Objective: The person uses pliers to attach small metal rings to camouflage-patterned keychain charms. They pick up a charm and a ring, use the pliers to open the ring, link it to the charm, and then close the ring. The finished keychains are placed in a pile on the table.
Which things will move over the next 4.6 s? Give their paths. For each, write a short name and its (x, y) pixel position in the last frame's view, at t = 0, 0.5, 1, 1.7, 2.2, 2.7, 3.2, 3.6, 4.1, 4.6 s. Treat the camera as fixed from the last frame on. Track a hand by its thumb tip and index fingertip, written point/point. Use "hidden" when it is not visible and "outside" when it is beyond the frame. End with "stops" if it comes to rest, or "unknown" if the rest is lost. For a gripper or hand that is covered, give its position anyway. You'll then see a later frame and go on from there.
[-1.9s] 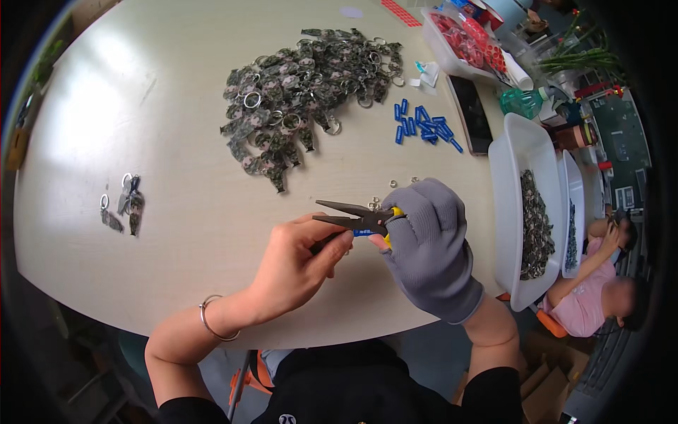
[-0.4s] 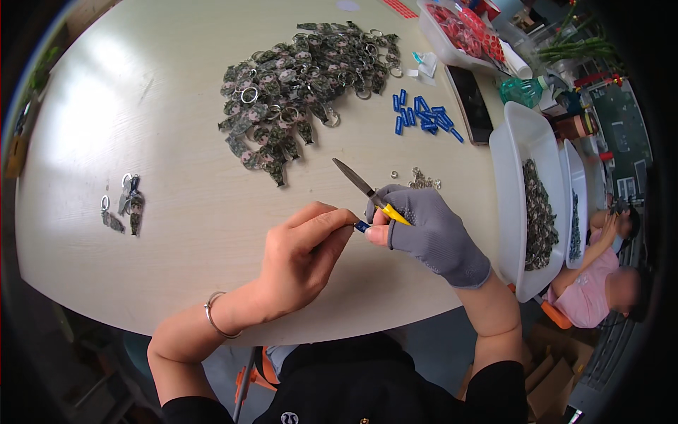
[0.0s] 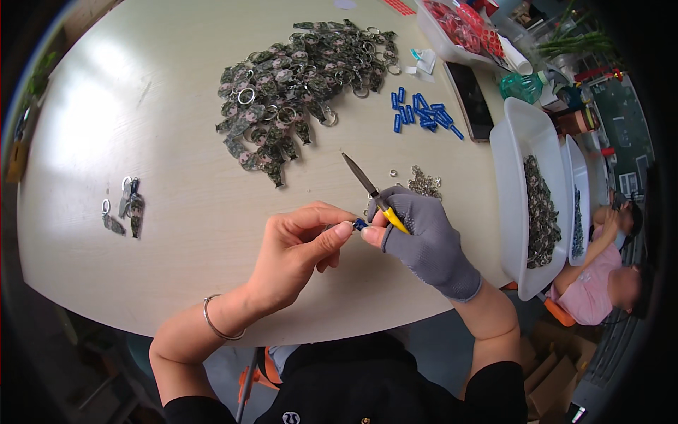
yellow-handled pliers: (379, 199) (395, 226) (393, 223) (400, 233) (398, 241) (390, 258) (389, 266) (393, 263) (407, 244) (420, 204)
camouflage soldier keychain: hidden (317, 237) (314, 230) (340, 223) (343, 230) (343, 241) (345, 248) (292, 227) (243, 206) (151, 214)
small blue tag: (359, 225) (352, 223) (352, 230) hidden hidden hidden hidden hidden hidden (146, 183)
left hand: (346, 227)/(356, 226) (337, 213)/(344, 220) (339, 213)/(343, 222) (350, 235)/(352, 209) (335, 232)/(347, 211) (331, 242)/(346, 216) (326, 242)/(345, 220) (326, 235)/(352, 220) (239, 212)/(240, 191) (252, 146)/(236, 133)
right hand: (364, 233)/(377, 233) (402, 242)/(420, 231) (417, 235)/(418, 223) (409, 249)/(421, 236) (411, 258)/(428, 252) (382, 278)/(407, 270) (387, 278)/(409, 274) (388, 281)/(411, 271) (397, 266)/(417, 259) (408, 223)/(421, 223)

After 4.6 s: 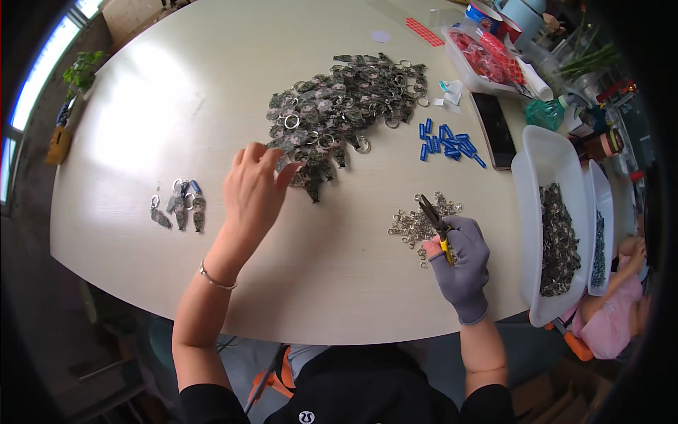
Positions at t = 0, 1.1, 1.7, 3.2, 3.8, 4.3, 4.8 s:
yellow-handled pliers: (439, 226) (403, 192) (389, 221) (404, 236) (407, 228) (419, 226) (411, 230)
camouflage soldier keychain: hidden (364, 234) (362, 239) (355, 246) (359, 254) (368, 252) (370, 272)
left hand: (293, 166)/(279, 153) (372, 245)/(377, 238) (375, 246)/(382, 237) (373, 251)/(371, 245) (377, 266)/(378, 247) (383, 259)/(378, 240) (375, 257)/(381, 250)
right hand: (427, 243)/(439, 244) (406, 211)/(411, 208) (391, 242)/(396, 227) (387, 252)/(394, 244) (392, 248)/(397, 242) (389, 250)/(394, 242) (384, 252)/(387, 245)

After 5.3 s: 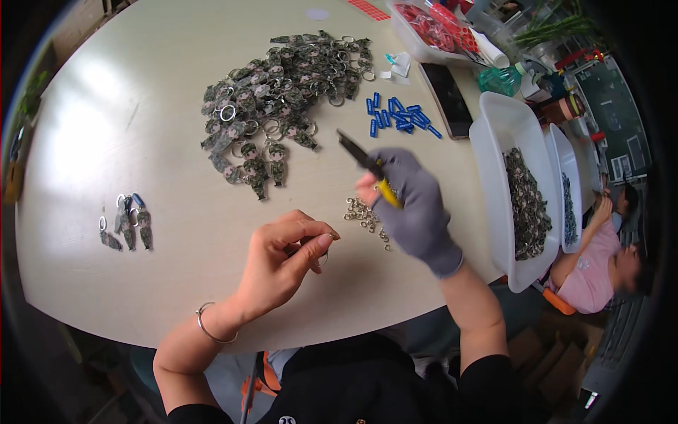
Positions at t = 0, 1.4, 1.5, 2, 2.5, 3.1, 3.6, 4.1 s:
yellow-handled pliers: (374, 170) (341, 206) (339, 209) (346, 209) (361, 207) (378, 229) (382, 243) (389, 249)
camouflage soldier keychain: (302, 248) (298, 252) (303, 244) (308, 263) (297, 265) (301, 265) (306, 250) (323, 243)
small blue tag: hidden (340, 231) (337, 234) (336, 235) (330, 240) (333, 250) (329, 246) hidden
left hand: (328, 240)/(335, 240) (330, 242)/(329, 229) (333, 242)/(329, 231) (327, 236)/(333, 237) (321, 228)/(323, 237) (329, 238)/(326, 241) (340, 262)/(335, 240) (323, 246)/(328, 226)
right hand: (364, 193)/(365, 185) (358, 229)/(366, 216) (356, 230)/(364, 218) (351, 239)/(363, 228) (363, 243)/(381, 219) (403, 239)/(404, 223) (407, 248)/(408, 237) (405, 262)/(417, 247)

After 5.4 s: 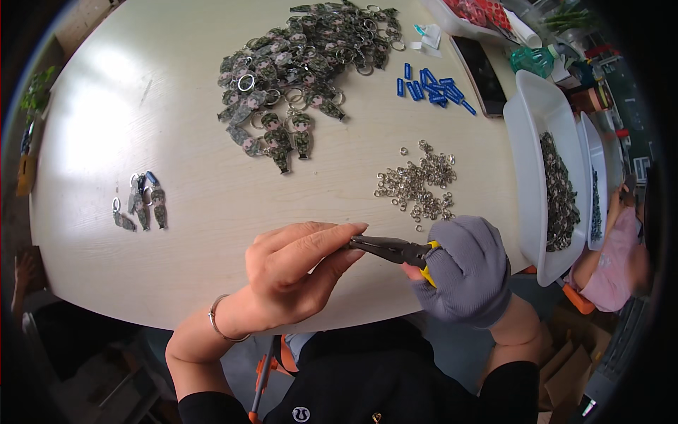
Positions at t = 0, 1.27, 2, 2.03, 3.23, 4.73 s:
yellow-handled pliers: (409, 253) (424, 210) (434, 134) (427, 132) (390, 136) (393, 178)
camouflage soldier keychain: (345, 246) (176, 178) (145, 220) stops
camouflage soldier keychain: (278, 149) (278, 149) (270, 141) (273, 146) (317, 209) (332, 224)
left hand: (345, 251)/(357, 226) (182, 178)/(180, 171) (283, 118)/(275, 119) (284, 120)/(279, 122) (337, 197)/(345, 190) (361, 217)/(355, 201)
right hand: (409, 266)/(433, 259) (415, 236)/(439, 229) (431, 158)/(435, 154) (426, 156)/(430, 151) (396, 161)/(401, 155) (367, 210)/(370, 204)

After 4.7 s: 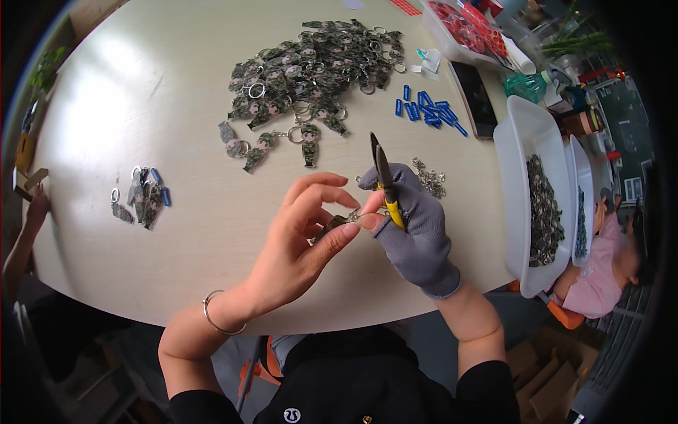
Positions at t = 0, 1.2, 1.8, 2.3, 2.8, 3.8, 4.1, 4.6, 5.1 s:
yellow-handled pliers: (388, 189) (398, 87) (380, 175) (385, 183) (390, 194) (373, 197) (394, 213) (390, 220) (399, 226)
camouflage soldier keychain: (332, 226) (315, 225) (315, 227) (314, 231) (328, 238) (333, 222) (321, 229) (321, 228) (344, 223)
small blue tag: hidden (397, 110) (352, 208) (354, 212) (357, 220) (354, 222) (355, 223) (355, 230) hidden
left hand: (357, 222)/(352, 208) (337, 217)/(341, 210) (337, 215)/(338, 210) (343, 220)/(344, 212) (346, 219)/(352, 220) (343, 220)/(333, 217) (340, 215)/(329, 212) (340, 215)/(331, 212) (355, 236)/(351, 210)
right hand: (363, 217)/(365, 211) (400, 115)/(408, 104) (363, 206)/(371, 198) (365, 212)/(379, 207) (369, 224)/(383, 216) (366, 230)/(381, 223) (394, 241)/(413, 223) (415, 235)/(419, 220) (416, 245)/(422, 227)

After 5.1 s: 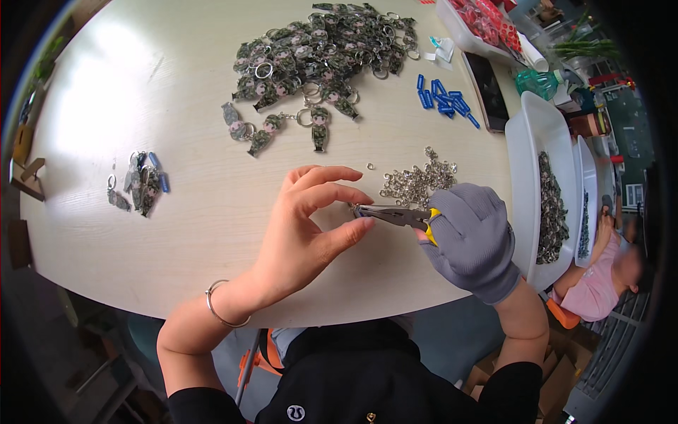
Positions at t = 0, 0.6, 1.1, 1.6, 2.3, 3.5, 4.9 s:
yellow-handled pliers: (411, 217) (421, 223) (417, 234) (412, 244) (412, 244) (402, 159) (364, 190)
camouflage soldier keychain: (355, 212) (362, 214) (359, 222) (359, 232) (360, 234) (160, 202) (160, 202)
camouflage soldier keychain: (264, 135) (264, 135) (264, 135) (264, 135) (264, 135) (270, 141) (333, 221)
left hand: (366, 227)/(363, 199) (348, 212)/(360, 194) (352, 225)/(360, 206) (343, 233)/(360, 212) (346, 231)/(360, 211) (274, 151)/(264, 138) (348, 234)/(354, 210)
right hand: (428, 238)/(436, 219) (443, 246)/(454, 229) (409, 258)/(434, 249) (409, 263)/(430, 253) (408, 257)/(426, 250) (400, 182)/(409, 177) (373, 214)/(383, 202)

